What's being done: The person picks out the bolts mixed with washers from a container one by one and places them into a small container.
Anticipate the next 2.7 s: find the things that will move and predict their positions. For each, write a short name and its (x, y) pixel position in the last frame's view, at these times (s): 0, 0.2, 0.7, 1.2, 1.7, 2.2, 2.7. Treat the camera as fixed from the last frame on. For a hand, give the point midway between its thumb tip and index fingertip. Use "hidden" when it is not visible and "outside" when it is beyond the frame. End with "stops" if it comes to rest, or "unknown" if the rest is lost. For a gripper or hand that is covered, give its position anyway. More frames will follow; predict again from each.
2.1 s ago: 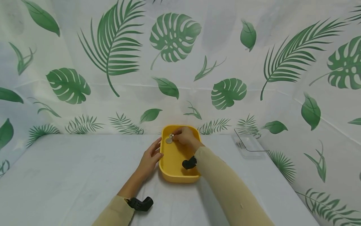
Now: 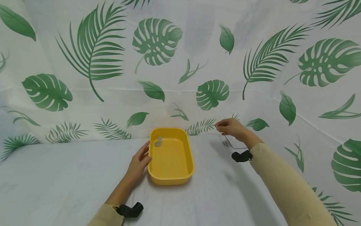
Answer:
small metal bolt: (215, 126) (221, 128) (227, 132) (232, 138) hidden hidden hidden
right hand: (221, 127) (226, 129) (234, 133) (237, 139) (237, 142) stops

